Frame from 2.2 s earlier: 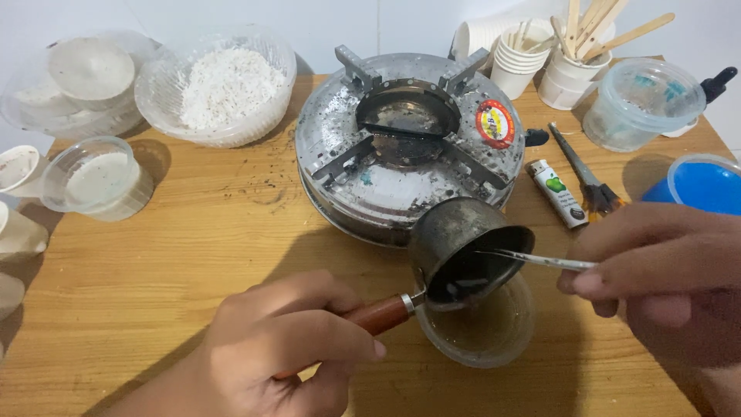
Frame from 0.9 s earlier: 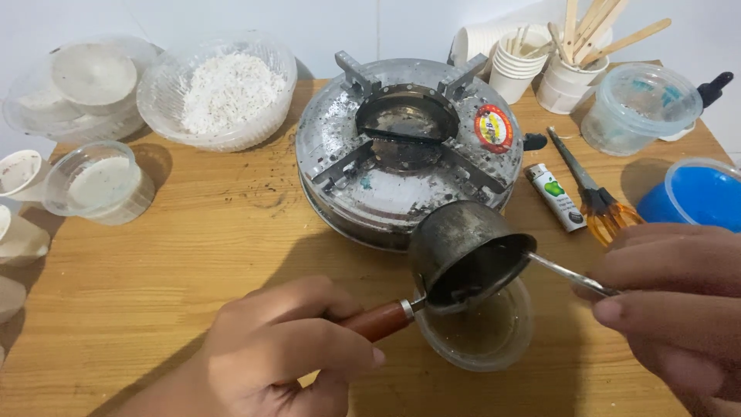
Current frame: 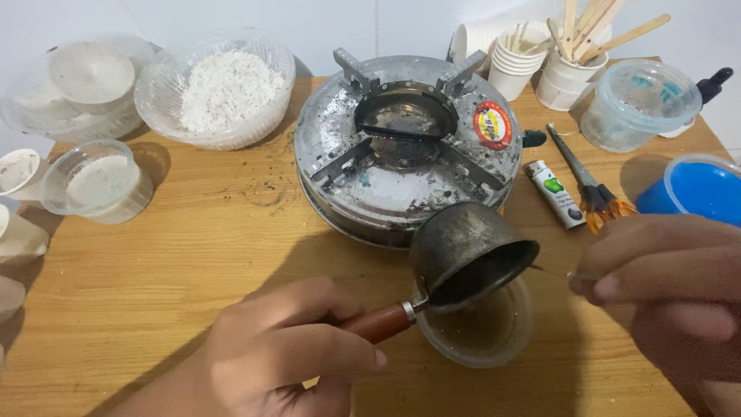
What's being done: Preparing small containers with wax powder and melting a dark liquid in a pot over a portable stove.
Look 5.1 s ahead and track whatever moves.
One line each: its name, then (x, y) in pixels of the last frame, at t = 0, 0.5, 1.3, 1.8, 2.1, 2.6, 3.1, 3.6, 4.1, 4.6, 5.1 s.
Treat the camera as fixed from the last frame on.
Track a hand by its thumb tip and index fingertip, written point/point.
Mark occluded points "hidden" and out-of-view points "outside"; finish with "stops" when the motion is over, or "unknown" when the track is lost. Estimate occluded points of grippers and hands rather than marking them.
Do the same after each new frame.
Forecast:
metal spoon: (562, 275) (573, 267) (576, 281) (580, 270) (588, 281) (577, 268) (578, 290) (575, 300) (572, 298) (578, 280) (571, 274)
left hand: (368, 344)/(379, 358) (366, 359)/(385, 363) (359, 374)/(389, 360) (370, 398)/(387, 352) (370, 398)/(385, 360) (359, 385)/(384, 361) (360, 390)/(380, 367) (361, 395)/(381, 369) (360, 400)/(390, 352) (358, 393)/(382, 364) (359, 400)/(382, 361)
right hand: (663, 302)/(601, 294) (656, 278)/(625, 277) (662, 326)/(648, 299) (643, 326)/(623, 285) (702, 332)/(659, 311) (629, 313)/(616, 287) (647, 331)/(619, 308) (618, 327)/(659, 340) (648, 358)/(664, 359) (630, 291)/(642, 283) (621, 309)/(606, 285)

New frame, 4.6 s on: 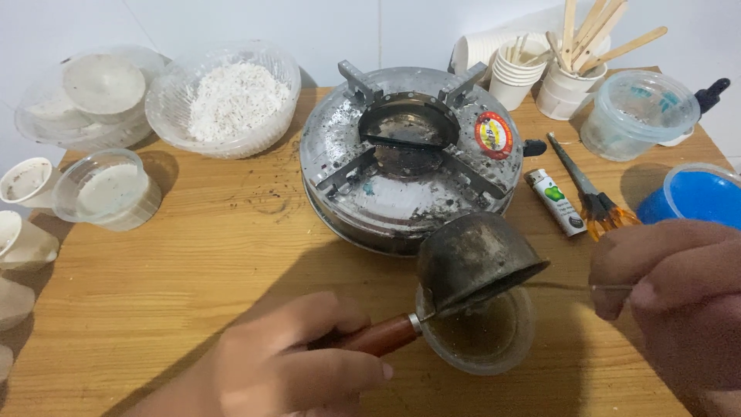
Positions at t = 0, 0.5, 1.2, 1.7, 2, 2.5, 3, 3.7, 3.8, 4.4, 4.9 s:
small metal pot with wooden handle: (475, 266) (477, 265) (478, 277) (474, 265) (468, 255) (467, 256) (472, 259) (474, 262) (474, 263) (462, 249) (475, 263)
metal spoon: (579, 287) (572, 282) (582, 293) (545, 344) (501, 349) (560, 289) (591, 274) (582, 277) (576, 295) (518, 348) (589, 270)
left hand: (363, 398)/(386, 370) (364, 405)/(387, 366) (380, 383)/(344, 378) (376, 371)/(337, 377) (369, 383)/(384, 353) (361, 383)/(379, 359) (366, 400)/(375, 361) (367, 399)/(377, 363) (372, 389)/(355, 365) (363, 331)/(373, 358) (374, 395)/(384, 357)
right hand: (630, 299)/(643, 291) (622, 316)/(606, 293) (655, 316)/(606, 289) (571, 399)/(539, 378) (516, 403)/(529, 362) (629, 326)/(593, 307) (669, 298)/(662, 323) (657, 274)/(698, 268) (641, 310)/(629, 310) (527, 393)/(546, 369) (695, 263)/(651, 273)

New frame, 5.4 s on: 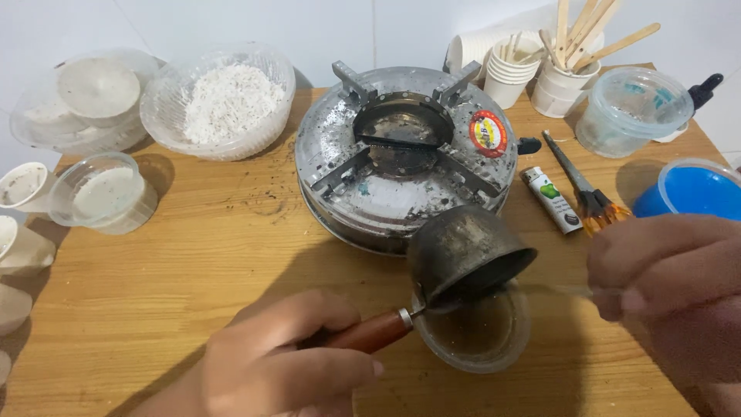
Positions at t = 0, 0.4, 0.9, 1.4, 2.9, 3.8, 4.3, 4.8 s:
small metal pot with wooden handle: (465, 259) (452, 235) (449, 226) (454, 235) (435, 239) (378, 88) (396, 114) (397, 115)
metal spoon: (567, 291) (555, 270) (549, 259) (564, 257) (649, 234) (571, 227) (529, 268) (516, 266)
left hand: (363, 391)/(376, 361) (348, 317)/(367, 358) (345, 322)/(365, 344) (339, 331)/(368, 347) (276, 276)/(297, 274) (270, 137)/(260, 131) (300, 137)/(297, 147) (323, 170)/(309, 159)
right hand: (624, 317)/(637, 302) (626, 239)/(625, 248) (613, 162)/(591, 219) (716, 258)/(649, 259) outside (666, 177)/(622, 196) (626, 236)/(574, 249) (602, 234)/(559, 246)

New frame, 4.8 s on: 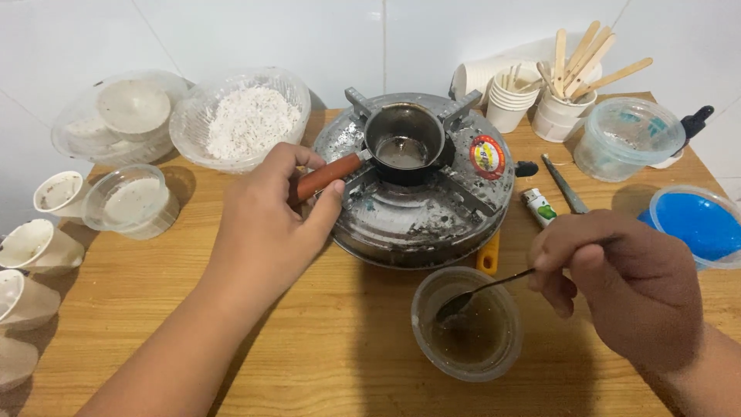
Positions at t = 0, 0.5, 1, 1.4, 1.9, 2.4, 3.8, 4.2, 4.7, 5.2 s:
metal spoon: (507, 280) (504, 285) (524, 285) (502, 275) (510, 285) (522, 260) (549, 261) (534, 259) (529, 260) (530, 253)
left hand: (335, 188)/(323, 177) (334, 191)/(325, 174) (341, 196)/(320, 159) (347, 197)/(314, 144) (354, 201)/(302, 138) (468, 391)/(441, 254) (494, 388)/(457, 259) (493, 400)/(459, 265) (496, 396)/(462, 266) (496, 393)/(462, 265)
right hand: (583, 253)/(547, 263) (575, 257)/(539, 269) (587, 242)/(554, 264) (558, 235)/(529, 256) (551, 234)/(529, 263) (559, 206)/(539, 240) (629, 239)/(594, 251) (581, 182)/(565, 219) (547, 204)/(535, 226) (552, 197)/(541, 220)

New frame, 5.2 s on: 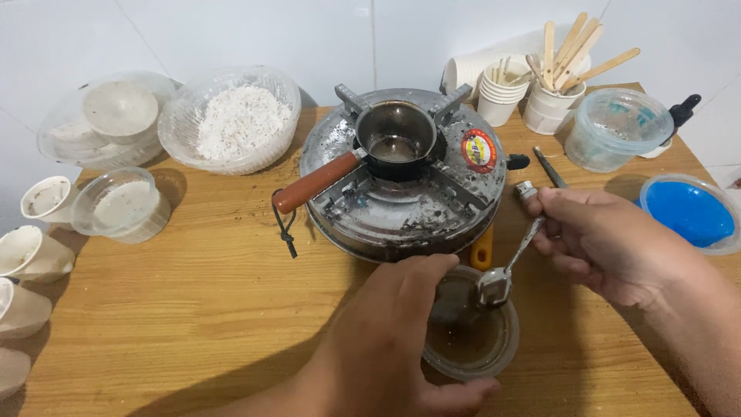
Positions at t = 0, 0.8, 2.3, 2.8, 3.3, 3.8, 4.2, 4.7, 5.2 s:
metal spoon: (522, 246) (523, 246) (523, 273) (533, 250) (524, 248) stops
right hand: (543, 189)/(532, 212) (593, 156)/(575, 200) (578, 219)/(552, 248) (567, 173)/(560, 206) (542, 187)/(532, 216) stops

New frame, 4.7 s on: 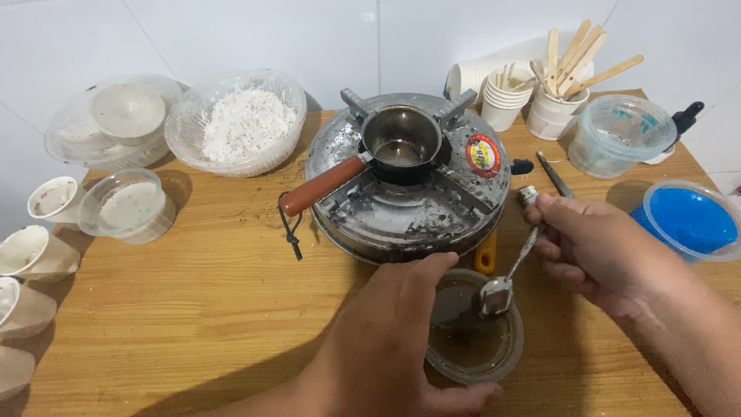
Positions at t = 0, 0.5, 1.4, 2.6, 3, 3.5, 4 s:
metal spoon: (526, 251) (524, 253) (527, 254) (524, 249) (525, 241) (537, 240) (531, 153)
clear plastic cup of dark liquid: (471, 327) (470, 326) (471, 326) (470, 327) (470, 328) (470, 340) (465, 360)
left hand: (490, 385)/(450, 259) (492, 389)/(450, 260) (488, 388)/(452, 259) (487, 390)/(460, 262) (487, 393)/(460, 261) (493, 409)/(473, 281) outside/(454, 274)
right hand: (539, 194)/(532, 222) (540, 193)/(533, 223) (540, 189)/(532, 221) (543, 186)/(535, 218) (562, 165)/(546, 204) (568, 163)/(555, 203) (634, 42)/(590, 97)

